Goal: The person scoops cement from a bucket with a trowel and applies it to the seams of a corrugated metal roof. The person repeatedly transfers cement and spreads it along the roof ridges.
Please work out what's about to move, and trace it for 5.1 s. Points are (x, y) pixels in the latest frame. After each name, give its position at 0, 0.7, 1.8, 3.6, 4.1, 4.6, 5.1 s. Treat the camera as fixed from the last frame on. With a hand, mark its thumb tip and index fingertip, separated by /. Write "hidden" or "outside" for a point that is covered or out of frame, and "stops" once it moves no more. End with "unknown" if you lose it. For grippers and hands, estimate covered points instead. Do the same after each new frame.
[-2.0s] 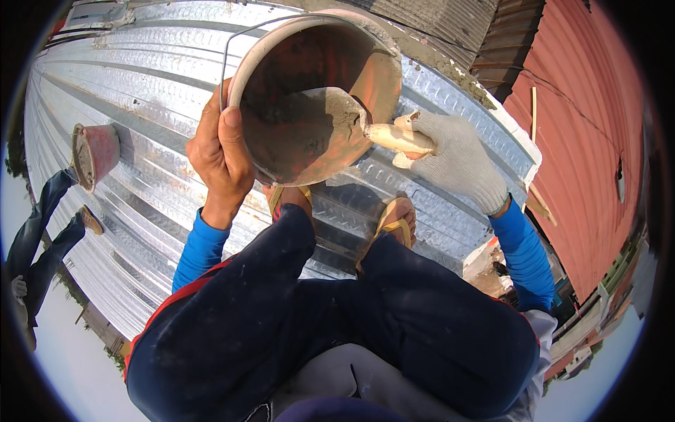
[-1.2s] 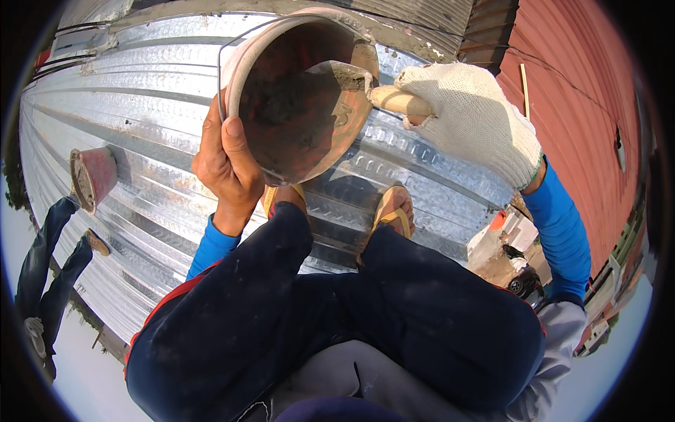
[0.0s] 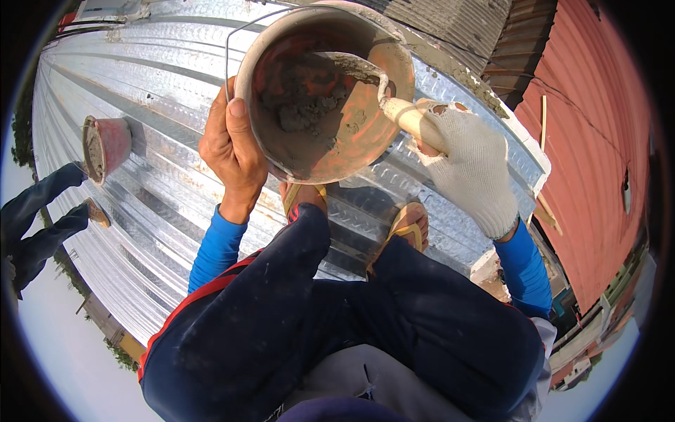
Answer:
cement-stained orange bucket with wire handle: (324, 93) (332, 93) (354, 111) (306, 87) (298, 87) (283, 84) (287, 79)
steel trowel with wooden handle: (376, 80) (389, 85) (404, 118) (518, 144) (538, 148) (532, 152) (549, 175)
left hand: (234, 100)/(235, 76) (248, 92)/(248, 66) (295, 121)/(287, 89) (203, 95)/(209, 78) (196, 94)/(197, 78) (189, 89)/(186, 79) (189, 76)/(191, 64)
right hand: (420, 145)/(426, 117) (442, 137)/(433, 115) (446, 166)/(443, 139) (540, 204)/(538, 182) (554, 191)/(559, 173) (537, 195)/(547, 184) (542, 219)/(557, 211)

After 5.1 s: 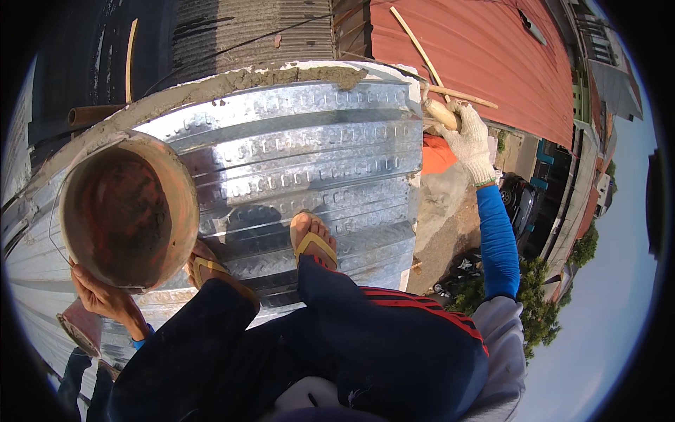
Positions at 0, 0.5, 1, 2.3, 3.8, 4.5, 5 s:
steel trowel with wooden handle: (413, 82) (410, 101) (419, 100) (410, 110) (401, 80) (370, 79) (373, 78)
left hand: (76, 269)/(74, 254) (77, 273)/(74, 258) (77, 272)/(75, 256) (81, 275)/(78, 257) (77, 247)/(76, 234) (78, 266)/(76, 247) (80, 267)/(80, 247)
right hand: (439, 127)/(449, 109) (443, 137)/(448, 119) (452, 138)/(455, 119) (454, 137)/(455, 119) (441, 95)/(430, 104) (408, 75)/(421, 95) (408, 93)/(410, 109)

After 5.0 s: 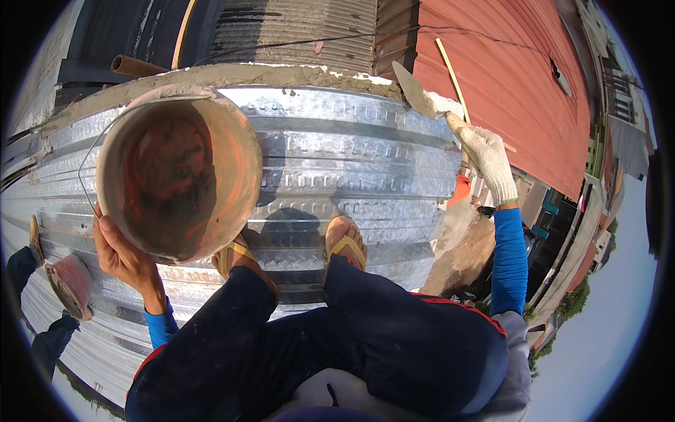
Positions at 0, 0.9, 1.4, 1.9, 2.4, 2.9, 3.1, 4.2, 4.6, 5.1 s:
steel trowel with wooden handle: (432, 108) (376, 99) (361, 96) (445, 123) (462, 122) (459, 143) (459, 140) (452, 140) (459, 129) (446, 133)
left hand: (100, 221)/(103, 199) (104, 214)/(104, 191) (102, 210)/(102, 187) (101, 209)/(100, 186) (102, 202)/(102, 181) (96, 197)/(97, 176) (98, 201)/(98, 180) (99, 206)/(97, 185) stops
right hand: (460, 128)/(458, 141) (402, 135)/(408, 130) (387, 131)/(396, 126) (474, 134)/(475, 154) (482, 135)/(490, 147) (487, 186)/(498, 168) (489, 176)/(496, 158) (493, 164)/(493, 157) (494, 174)/(501, 153) (470, 174)/(475, 154)

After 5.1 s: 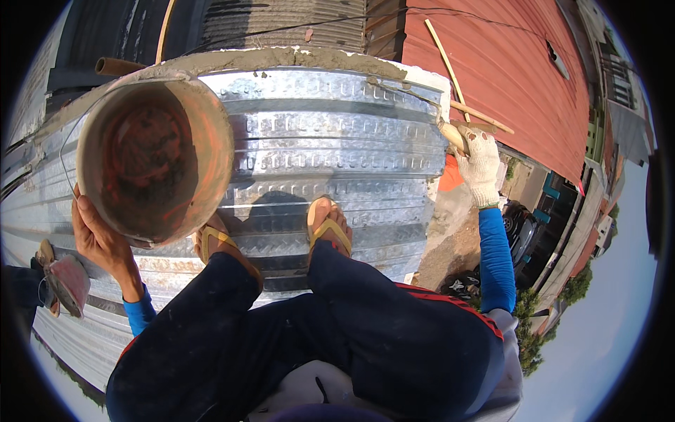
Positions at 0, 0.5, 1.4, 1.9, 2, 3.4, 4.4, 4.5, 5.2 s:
cement-stained orange bucket with wire handle: (155, 157) (157, 157) (156, 157) (149, 160) (149, 165) (169, 168) (158, 154) (149, 147) (161, 142)
steel trowel with wooden handle: (431, 108) (435, 103) (435, 88) (197, 162) (192, 174) (208, 117) (205, 137) (206, 142) (228, 106)
left hand: (79, 200)/(80, 181) (81, 200)/(79, 181) (92, 193)/(90, 172) (90, 202)/(90, 179) (92, 211)/(93, 187) (113, 203)/(107, 175) (84, 184)/(82, 167) (87, 167)/(82, 150) (105, 153)/(96, 132)
right hand: (460, 150)/(464, 128) (455, 144)/(463, 124) (473, 119)/(476, 111) (274, 187)/(254, 144) (259, 203)/(243, 161) (282, 157)/(267, 134) (235, 161)/(240, 154) (230, 167)/(235, 165) (222, 173)/(229, 161)

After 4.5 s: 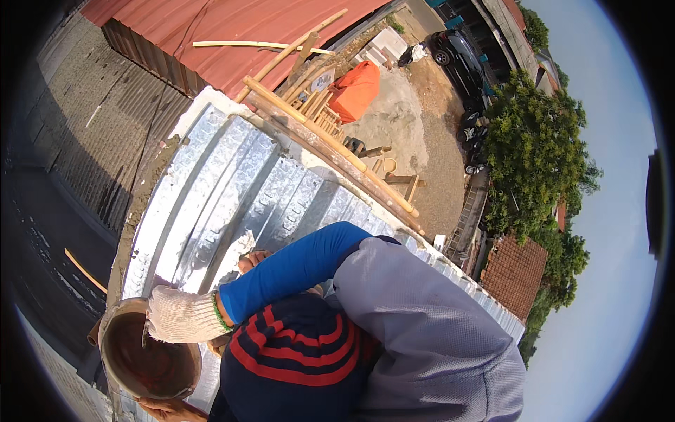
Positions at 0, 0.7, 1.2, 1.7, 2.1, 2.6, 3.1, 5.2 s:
cement-stained orange bucket with wire handle: (150, 350) (147, 344) (158, 343) (153, 345) (156, 340) (152, 349) (160, 368) (228, 405)
steel trowel with wooden handle: (147, 329) (130, 309) (162, 324) (170, 331) (183, 334) (182, 353) (157, 256) (225, 78)
left hand: (139, 393)/(130, 388) (132, 379)/(122, 375) (164, 391)/(150, 382) (141, 390)/(132, 384) (153, 391)/(142, 382) (162, 396)/(149, 386) (176, 421)/(168, 410) outside
right hand: (170, 324)/(169, 321) (167, 333)/(163, 323) (196, 330)/(188, 324) (209, 344)/(204, 336) (221, 333)/(207, 328) (211, 351)/(194, 332) (212, 250)/(192, 232) (274, 61)/(252, 52)

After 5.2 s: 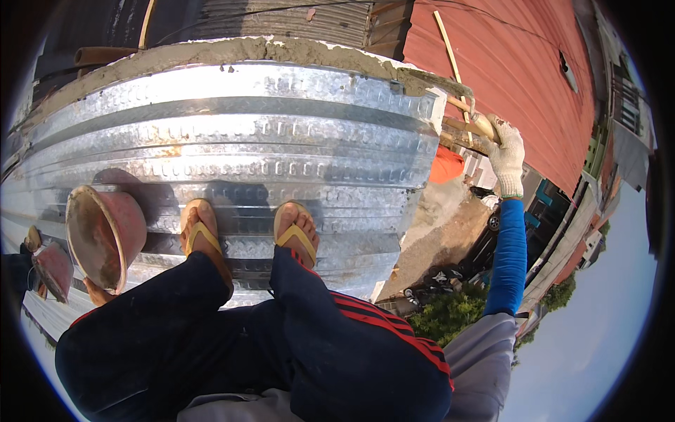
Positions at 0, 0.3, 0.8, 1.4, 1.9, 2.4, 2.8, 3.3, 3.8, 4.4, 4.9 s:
steel trowel with wooden handle: (457, 93) (456, 93) (467, 145) (449, 122) (436, 124) (438, 132) (438, 136) (432, 127) (419, 110) (427, 118) (442, 112)
left hand: (101, 286)/(91, 282) (102, 283)/(91, 280) (102, 280)/(90, 276) stops
right hand: (487, 140)/(491, 118) (486, 139)/(490, 115) (496, 174)/(500, 166) (481, 138)/(484, 138) (472, 139)/(470, 140) (479, 139)/(471, 151) (482, 145)/(474, 157) (473, 130)/(478, 139) (454, 115)/(452, 119) (466, 125)/(463, 135) (480, 138)/(482, 143)

